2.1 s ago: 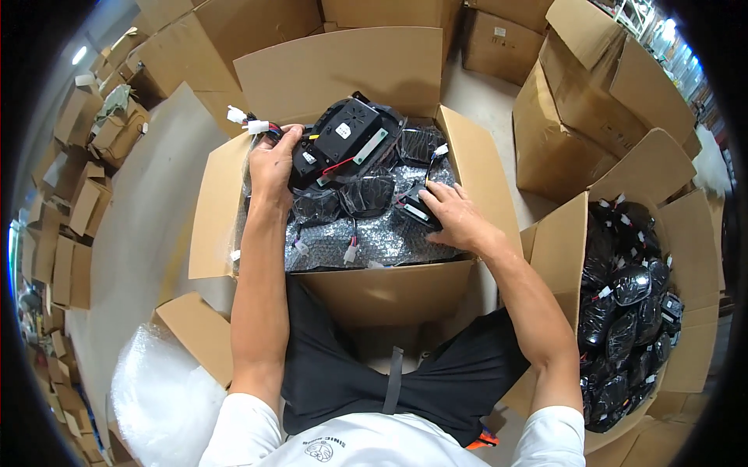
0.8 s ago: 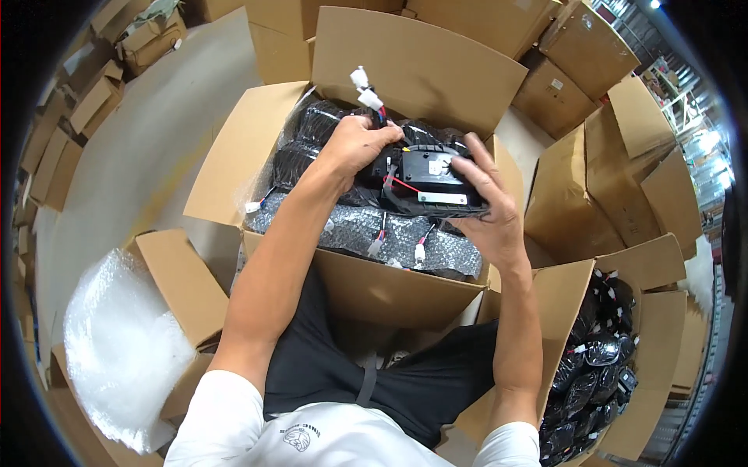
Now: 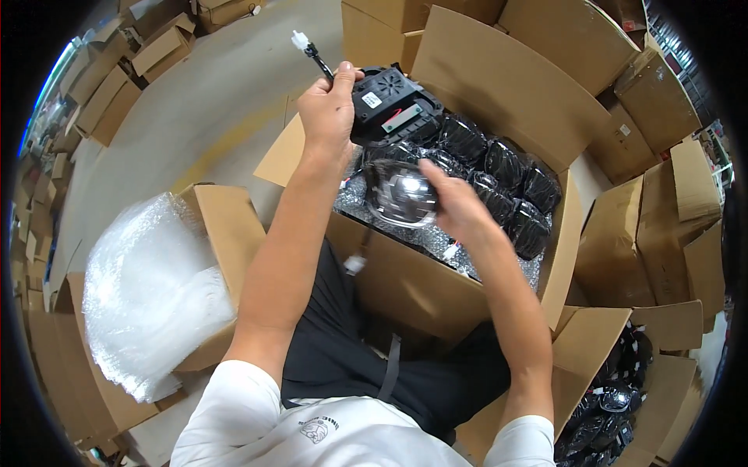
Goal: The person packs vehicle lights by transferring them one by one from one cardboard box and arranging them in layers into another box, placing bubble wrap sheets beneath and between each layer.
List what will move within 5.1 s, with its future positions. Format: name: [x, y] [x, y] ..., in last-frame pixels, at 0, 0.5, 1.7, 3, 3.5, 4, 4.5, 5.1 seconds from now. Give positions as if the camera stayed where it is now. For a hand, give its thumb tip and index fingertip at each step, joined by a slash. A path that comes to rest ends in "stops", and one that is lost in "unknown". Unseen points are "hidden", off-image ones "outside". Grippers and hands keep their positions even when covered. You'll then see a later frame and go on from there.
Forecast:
black plastic-wrapped vehicle light: [401, 194] [377, 198] stops
black plastic-wrapped vehicle light: [392, 107] [368, 106] [429, 225] stops
black plastic-wrapped vehicle light: hidden hidden hidden [582, 317] [511, 249] [474, 250] [483, 251] [480, 264]
left hand: [344, 63]/[354, 76] [326, 63]/[343, 76] [453, 163]/[443, 157] [532, 290]/[567, 226] [483, 229]/[459, 228] [450, 259]/[456, 225] [444, 261]/[479, 224] [485, 259]/[500, 230]
right hand: [425, 164]/[412, 182] [375, 201]/[410, 181] [438, 216]/[453, 221] [602, 309]/[610, 273] [532, 236]/[524, 228] [488, 238]/[488, 240] [480, 258]/[498, 247] [598, 382]/[616, 364]

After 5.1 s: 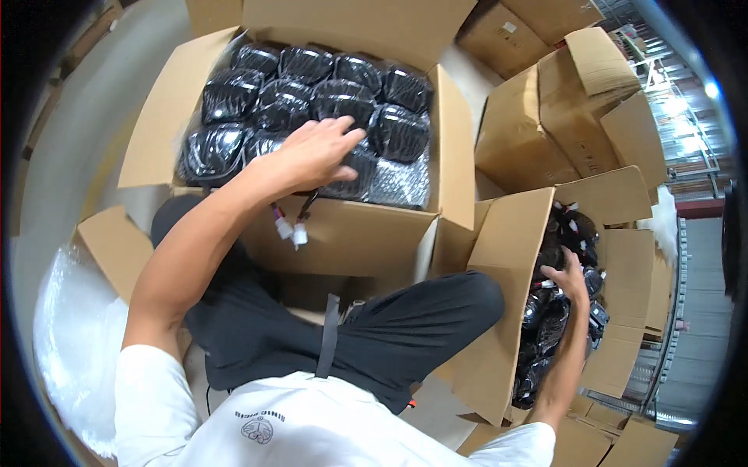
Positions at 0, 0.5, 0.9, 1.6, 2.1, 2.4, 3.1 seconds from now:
black plastic-wrapped vehicle light: [554, 259] [611, 232] [405, 183] [396, 189] [391, 185] [391, 192] [391, 192]
clear bubble wrap sheet: [77, 344] [77, 344] [77, 344] [77, 344] [76, 373] [70, 389] hidden
left hand: [351, 177]/[359, 141] [373, 199]/[382, 168] [377, 173]/[377, 153] [356, 148]/[350, 125] [103, 359]/[101, 360] [51, 345]/[51, 341] unknown
right hand: [542, 270]/[557, 246] [636, 231]/[618, 215] [425, 165]/[434, 168] [418, 174]/[421, 156] [412, 171]/[417, 153] [420, 151]/[422, 139] [87, 262]/[93, 271]

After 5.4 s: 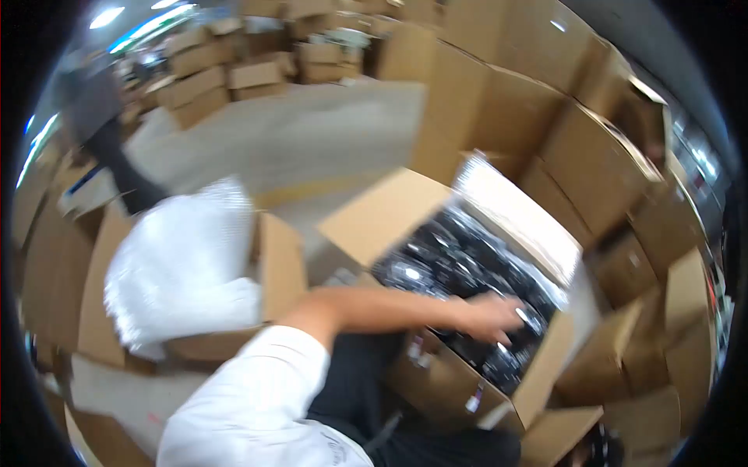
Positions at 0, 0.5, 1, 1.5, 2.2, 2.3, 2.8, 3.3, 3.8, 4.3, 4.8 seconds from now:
black plastic-wrapped vehicle light: hidden hidden [633, 450] [573, 398] [483, 209] [482, 215] [484, 222] stops
black plastic-wrapped vehicle light: hidden hidden hidden [564, 464] [540, 397] [541, 397] [525, 364] [522, 331] [534, 269] [534, 249] [521, 259]
left hand: [511, 346]/[521, 328] [516, 369]/[523, 353] [517, 364]/[533, 348] [571, 394]/[607, 345] [478, 202]/[482, 208] [473, 205]/[476, 209] [520, 339]/[518, 329] [522, 270]/[515, 277] [497, 247]/[495, 246] [498, 243]/[494, 244] [494, 282]/[491, 281]
right hand: [588, 393]/[595, 386] [610, 332]/[614, 312] [634, 460]/[647, 462] [565, 428]/[607, 384] [563, 358]/[581, 328] [562, 356]/[579, 328] [574, 317]/[566, 299] [537, 329]/[531, 317] [549, 280]/[543, 277] [544, 258]/[541, 258] [513, 261]/[511, 276]

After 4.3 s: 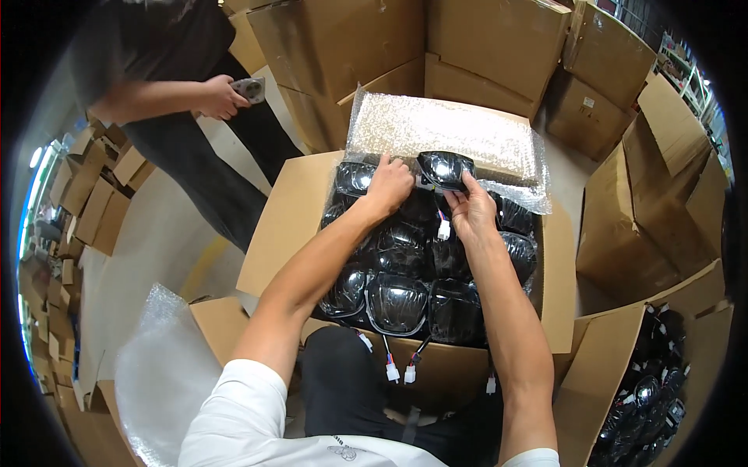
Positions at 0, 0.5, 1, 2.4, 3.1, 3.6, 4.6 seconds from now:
black plastic-wrapped vehicle light: [445, 169] [438, 187] [422, 181] stops
black plastic-wrapped vehicle light: hidden hidden hidden [651, 415] [658, 405] [689, 353] [586, 213]
black plastic-wrapped vehicle light: hidden hidden hidden [681, 372] [676, 382] [697, 355] [528, 294]
left hand: [405, 183]/[401, 186] [419, 239]/[415, 239] [500, 357]/[501, 348] [499, 352]/[490, 346] [504, 339]/[494, 334] [572, 390]/[575, 334] [541, 301]/[542, 267]
right hand: [464, 171]/[461, 171] [430, 194]/[440, 209] [668, 320]/[671, 316] [697, 368]/[695, 376] [701, 376]/[698, 385] unknown

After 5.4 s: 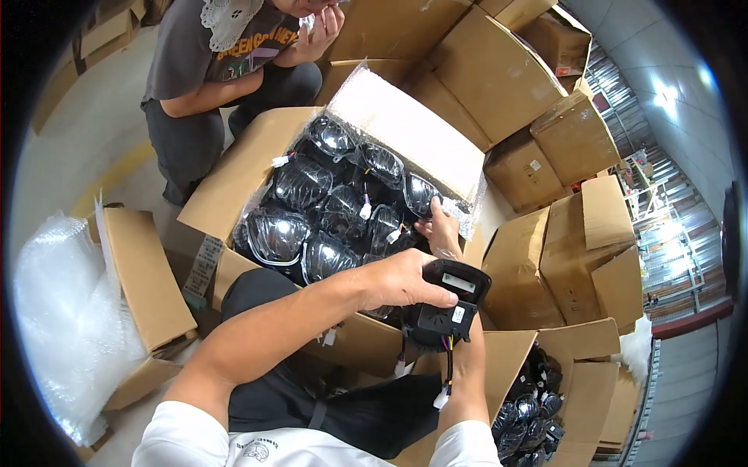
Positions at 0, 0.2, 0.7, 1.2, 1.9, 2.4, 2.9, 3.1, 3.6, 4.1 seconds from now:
black plastic-wrapped vehicle light: [450, 300] [431, 266] [485, 216] [448, 215] [455, 216] [455, 216] hidden hidden hidden hidden
left hand: [454, 303]/[460, 291] [435, 261]/[434, 253] [434, 234]/[419, 234] [434, 245]/[425, 245] [436, 271]/[431, 268] [440, 298]/[435, 298] [437, 287]/[429, 292] [434, 281]/[428, 286] [320, 297]/[308, 281] [348, 302]/[334, 286]
right hand: [437, 198]/[431, 207] [469, 209]/[459, 219] [490, 225]/[485, 219] [466, 218]/[454, 217] [458, 235]/[450, 243] [456, 245]/[451, 250] [449, 246]/[446, 251] [450, 246]/[446, 251] [465, 240]/[460, 246] [633, 326]/[639, 320]

